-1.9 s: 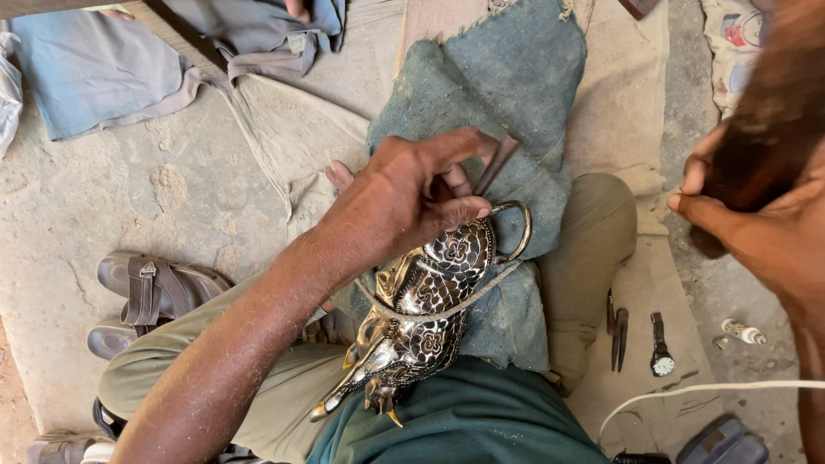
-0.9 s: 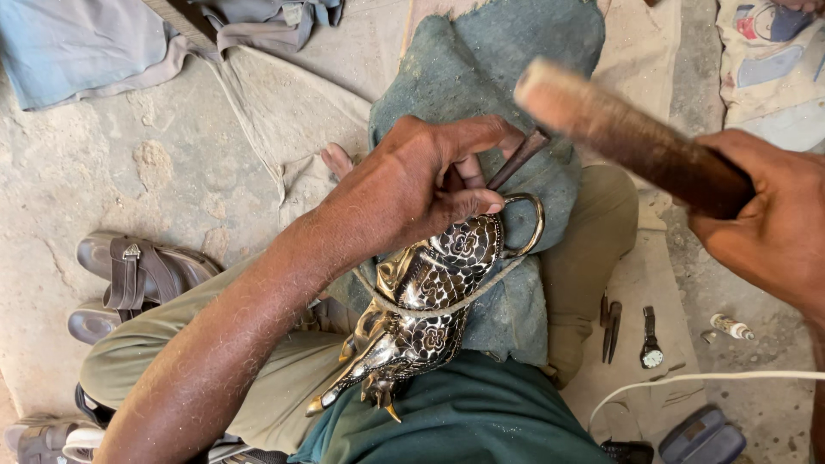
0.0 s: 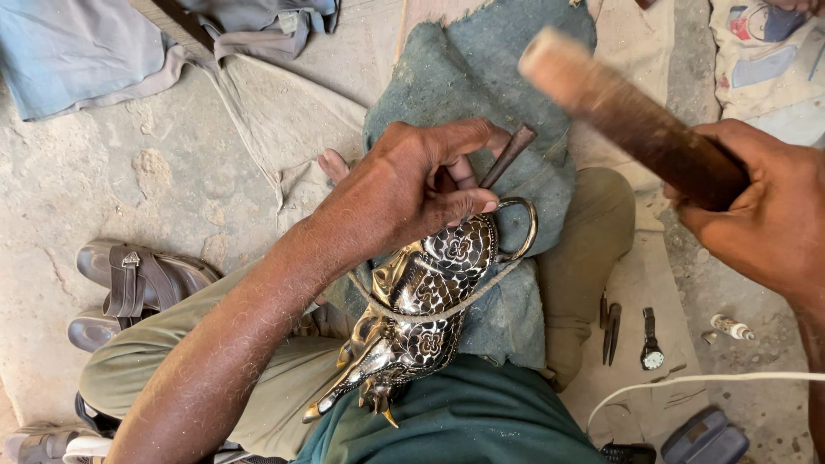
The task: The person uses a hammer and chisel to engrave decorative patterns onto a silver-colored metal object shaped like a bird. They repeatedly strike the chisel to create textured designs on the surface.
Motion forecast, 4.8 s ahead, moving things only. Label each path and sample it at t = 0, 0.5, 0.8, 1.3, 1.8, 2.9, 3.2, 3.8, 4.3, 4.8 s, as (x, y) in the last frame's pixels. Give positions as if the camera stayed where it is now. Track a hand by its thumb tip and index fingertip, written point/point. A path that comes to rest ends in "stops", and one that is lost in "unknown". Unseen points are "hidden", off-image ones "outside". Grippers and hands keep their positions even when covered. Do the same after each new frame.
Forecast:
wooden mallet stick: (634, 120) (633, 131) (741, 92) (665, 102) (763, 104) (645, 120) (661, 151) (772, 88) (768, 97) (612, 143)
metal chisel: (507, 157) (506, 156) (505, 155) (507, 158) (501, 147) (508, 155) (482, 159) (499, 169) (507, 175) (509, 178)
left hand: (492, 207)/(506, 148) (496, 202)/(506, 148) (494, 204)/(501, 148) (492, 207)/(499, 152) (491, 193)/(501, 127) (494, 201)/(509, 140) (480, 206)/(481, 158) (489, 216)/(495, 160) (492, 217)/(507, 158) (494, 218)/(511, 163)
right hand: (683, 200)/(678, 162) (692, 205)/(673, 171) (677, 184)/(688, 155) (681, 195)/(679, 160) (684, 176)/(697, 134) (664, 224)/(668, 185) (637, 206)/(653, 163) (723, 203)/(731, 189) (688, 202)/(695, 153) (685, 208)/(681, 172)

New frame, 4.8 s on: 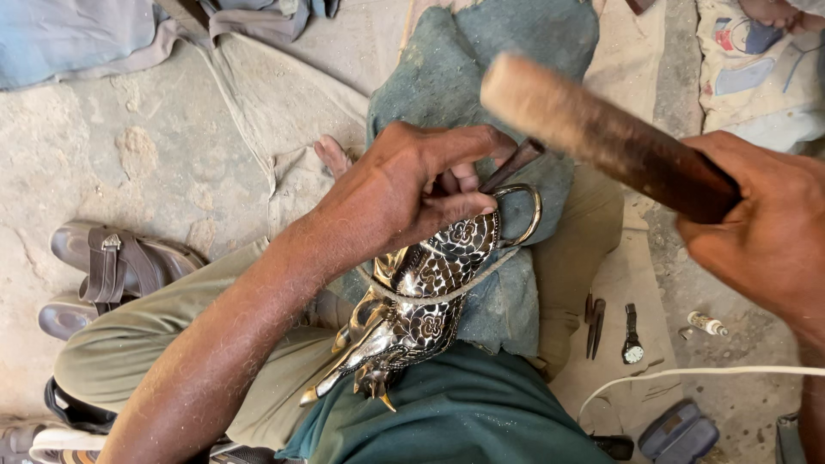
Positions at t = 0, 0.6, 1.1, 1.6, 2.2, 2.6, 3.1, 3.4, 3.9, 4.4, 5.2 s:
wooden mallet stick: (608, 139) (615, 143) (632, 109) (758, 87) (601, 141) (607, 156) (555, 282) (550, 253) (761, 161) (659, 137) (752, 150)
metal chisel: (512, 166) (512, 170) (513, 166) (513, 166) (515, 173) (511, 191) (278, 238) (447, 183) (524, 192) (526, 189) (537, 205)
left hand: (496, 206)/(515, 152) (499, 208)/(520, 149) (503, 206)/(521, 140) (498, 206)/(517, 145) (500, 211)/(531, 150) (524, 222)/(548, 182) (307, 250)/(289, 236) (465, 221)/(460, 186) (507, 223)/(531, 175) (509, 222)/(527, 170) (522, 230)/(556, 179)
right hand: (676, 204)/(673, 169) (674, 201)/(680, 175) (669, 194)/(668, 157) (653, 186)/(667, 155) (658, 203)/(667, 179) (661, 221)/(674, 192) (546, 311)/(559, 258) (541, 276)/(554, 226) (653, 241)/(679, 224) (639, 234)/(671, 208) (619, 234)/(644, 232)

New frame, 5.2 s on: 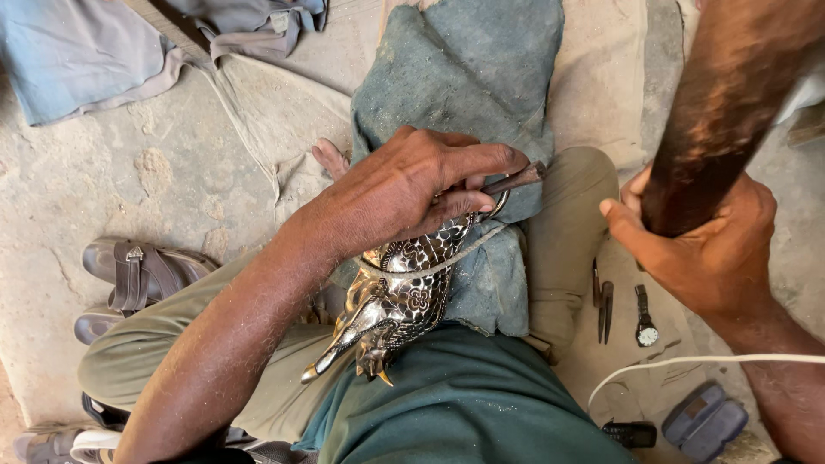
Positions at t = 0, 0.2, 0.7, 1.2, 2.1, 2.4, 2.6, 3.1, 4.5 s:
wooden mallet stick: (724, 110) (625, 111) hidden hidden hidden hidden hidden hidden (655, 178)
metal chisel: (513, 180) (493, 208) (283, 266) hidden hidden hidden hidden (395, 325) (457, 164)
engraved metal bull figurine: (410, 273) (410, 273) (410, 273) (404, 272) (443, 230) (447, 236) (457, 247) (447, 228) (463, 245)
left hand: (501, 206)/(530, 154) (482, 240)/(493, 196) (303, 279)/(305, 273) (386, 314)/(373, 288) (428, 329)/(444, 287) (405, 439)/(444, 383) (386, 316)/(377, 277) (423, 323)/(414, 321) (466, 202)/(463, 151)
right hand: (605, 207)/(629, 203) (592, 208)/(618, 184) (542, 232)/(549, 221) (380, 178)/(374, 152) (521, 201)/(542, 168) (508, 200)/(546, 153) (507, 201)/(552, 146) (535, 215)/(554, 168) (634, 189)/(634, 169)

